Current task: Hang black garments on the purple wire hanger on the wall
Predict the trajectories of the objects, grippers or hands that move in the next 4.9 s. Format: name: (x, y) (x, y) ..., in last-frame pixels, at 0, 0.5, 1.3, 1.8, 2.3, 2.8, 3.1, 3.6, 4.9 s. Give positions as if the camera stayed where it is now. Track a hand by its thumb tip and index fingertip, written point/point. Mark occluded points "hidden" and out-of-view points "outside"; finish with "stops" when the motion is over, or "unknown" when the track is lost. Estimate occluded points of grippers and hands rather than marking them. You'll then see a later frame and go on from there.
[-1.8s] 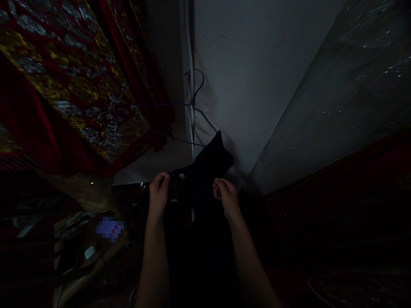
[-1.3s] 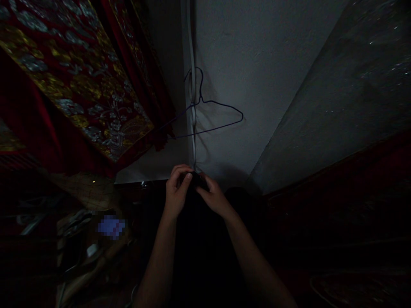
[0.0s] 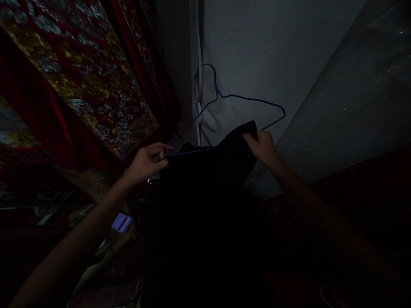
black garment: (205, 218) (213, 222) (207, 217) (202, 218) (213, 199) (209, 196) (214, 186) (199, 221) (201, 201)
purple wire hanger: (220, 115) (220, 115) (221, 113) (213, 119) (208, 111) (207, 113) (215, 89) (199, 152) (198, 117)
left hand: (169, 161)/(161, 165) (189, 199)/(190, 199) (165, 153)/(159, 158) (181, 121)/(189, 115) (177, 118)/(182, 118) (171, 119)/(171, 122) (174, 107)/(172, 100) (199, 166)/(201, 169) (189, 180)/(190, 171)
right hand: (242, 135)/(248, 143) (238, 138)/(245, 147) (235, 141)/(243, 151) (226, 147)/(223, 149) unknown

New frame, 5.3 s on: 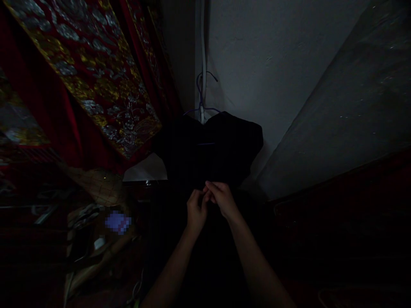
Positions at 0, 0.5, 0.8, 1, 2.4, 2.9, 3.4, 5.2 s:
black garment: (207, 201) (204, 197) (203, 196) (202, 197) (199, 201) (208, 235) (200, 214) (208, 191)
purple wire hanger: (203, 122) (203, 122) (203, 122) (203, 122) (203, 122) (203, 122) (203, 122) (204, 112)
left hand: (205, 195)/(207, 198) (196, 153)/(195, 137) (203, 131)/(206, 134) (204, 131)/(206, 134) (151, 164)/(156, 166) (209, 174)/(209, 174) (192, 189)/(191, 190) (175, 117)/(178, 117)
right hand: (205, 179)/(204, 189) (203, 130)/(204, 143) (205, 134)/(206, 146) (206, 133)/(205, 145) (208, 176)/(209, 183) (204, 185)/(202, 180) (214, 138)/(209, 132) (298, 106)/(253, 120)

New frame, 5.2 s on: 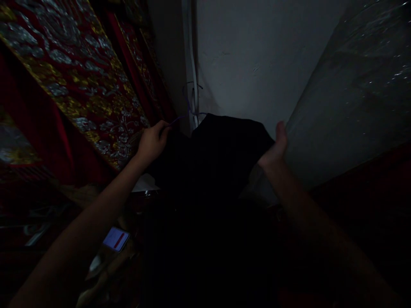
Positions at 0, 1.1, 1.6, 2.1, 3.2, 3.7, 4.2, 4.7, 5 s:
black garment: (205, 201) (202, 193) (202, 204) (196, 206) (209, 207) (205, 207) (192, 207) (199, 235) (207, 229)
purple wire hanger: (196, 123) (215, 113) (200, 129) stops
left hand: (169, 128)/(172, 128) (166, 163)/(176, 166) (176, 190)/(174, 188) unknown
right hand: (286, 113)/(245, 127) (227, 142)/(242, 120) (224, 166)/(226, 165) (201, 191)/(201, 193) (206, 162)/(209, 168) (203, 134)/(207, 141) (200, 168)/(205, 172) (190, 187)/(190, 175) (208, 168)/(208, 170)

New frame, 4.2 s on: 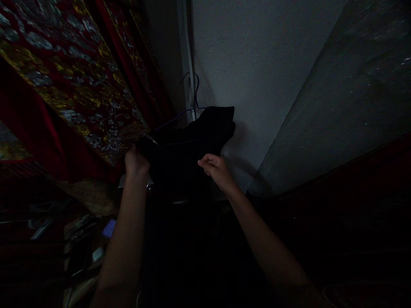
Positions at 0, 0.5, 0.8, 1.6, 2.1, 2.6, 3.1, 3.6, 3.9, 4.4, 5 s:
black garment: (189, 201) (196, 228) (204, 223) (199, 215) (208, 200) (206, 200) (202, 216) (190, 201) (204, 199) (196, 202) (205, 200)
purple wire hanger: (193, 120) (193, 120) (193, 120) (204, 123) (200, 118) (199, 120) (187, 143) (178, 120) (196, 120) (191, 124) (191, 124)
left hand: (139, 137)/(151, 140) (191, 157)/(189, 161) (198, 184)/(203, 180) (168, 137)/(172, 132) (164, 127)/(167, 128) (160, 132)/(162, 129) (182, 117)/(193, 127) (176, 107)/(176, 115) (196, 103)/(196, 109) (183, 167)/(185, 159) (202, 199)/(204, 201)
right hand: (197, 162)/(202, 166) (187, 181)/(187, 169) (205, 163)/(205, 165) (216, 144)/(219, 150) (248, 116)/(248, 124) (250, 121)/(246, 130) (227, 199)/(216, 187) (206, 221)/(209, 221) (195, 177)/(198, 192) (200, 182)/(199, 191) (201, 190)/(201, 199)

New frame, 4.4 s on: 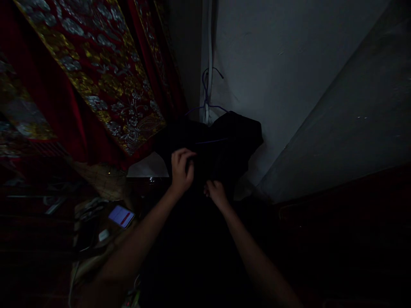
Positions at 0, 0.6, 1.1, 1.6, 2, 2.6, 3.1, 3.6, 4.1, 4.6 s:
black garment: (202, 197) (211, 196) (209, 197) (209, 196) (209, 196) (208, 196) (203, 195) (205, 193) (205, 197) (198, 203)
left hand: (193, 162)/(196, 153) (208, 195)/(210, 197) (209, 195)/(208, 198) (208, 196)/(210, 193) (209, 198)/(212, 197) (207, 197)/(209, 196) (206, 177)/(205, 169) (207, 131)/(210, 133) (210, 127)/(208, 133) (156, 158)/(159, 162)
right hand: (206, 178)/(205, 187) (208, 186)/(207, 194) (222, 128)/(222, 141) (208, 184)/(211, 190) (211, 186)/(212, 195) (212, 182)/(210, 186) (223, 112)/(220, 124) (209, 128)/(209, 136) (211, 133)/(210, 143) (211, 168)/(209, 177)

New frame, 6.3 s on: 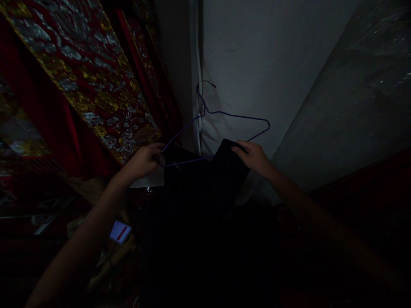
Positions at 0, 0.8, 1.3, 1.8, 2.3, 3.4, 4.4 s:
black garment: (202, 218) (228, 224) (225, 224) (205, 220) (204, 218) (208, 201) (196, 203)
purple wire hanger: (209, 128) (210, 131) (207, 131) (209, 130) (207, 130) (201, 125) (216, 134)
left hand: (158, 163)/(161, 165) (222, 202)/(221, 198) (221, 201)/(222, 195) (170, 174)/(166, 177) (178, 133)/(180, 131) (171, 126)/(171, 128) (175, 149)/(191, 158)
right hand: (231, 147)/(232, 152) (232, 152)/(230, 155) (227, 153)/(225, 156) (229, 148)/(230, 153) (217, 154)/(217, 160) (267, 120)/(242, 131) (231, 159)/(239, 131)

